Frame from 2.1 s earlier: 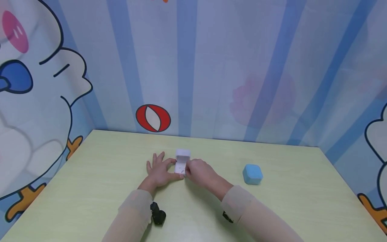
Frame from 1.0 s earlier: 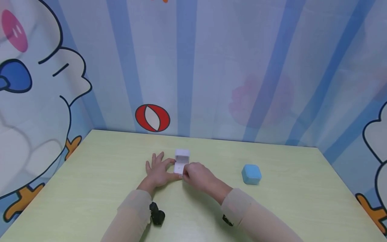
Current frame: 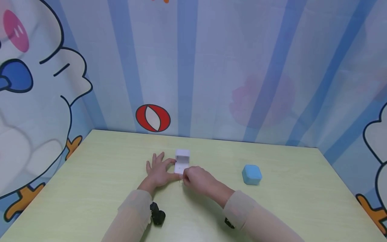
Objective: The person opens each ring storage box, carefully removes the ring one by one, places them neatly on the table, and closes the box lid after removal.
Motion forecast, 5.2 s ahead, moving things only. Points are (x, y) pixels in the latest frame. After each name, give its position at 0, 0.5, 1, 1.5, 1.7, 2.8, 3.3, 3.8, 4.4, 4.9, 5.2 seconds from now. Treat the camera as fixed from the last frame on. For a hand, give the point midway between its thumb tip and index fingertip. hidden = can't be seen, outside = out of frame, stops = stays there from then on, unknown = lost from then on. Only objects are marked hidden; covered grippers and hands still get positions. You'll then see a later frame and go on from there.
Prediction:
small silver ring: (183, 182) (183, 185) (184, 189) (184, 192) (183, 194) (182, 198) stops
right hand: (184, 175) (186, 178) (187, 183) (187, 185) (186, 186) (184, 192) (184, 193) (182, 189) (180, 186) (181, 182) (181, 178)

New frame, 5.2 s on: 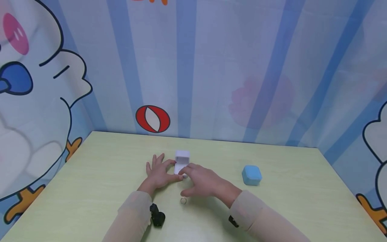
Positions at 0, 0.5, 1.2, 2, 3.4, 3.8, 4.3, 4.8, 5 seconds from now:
right hand: (181, 179) (182, 174) (182, 164) (184, 156) (192, 145) (192, 146) (189, 147) (186, 150) (185, 151)

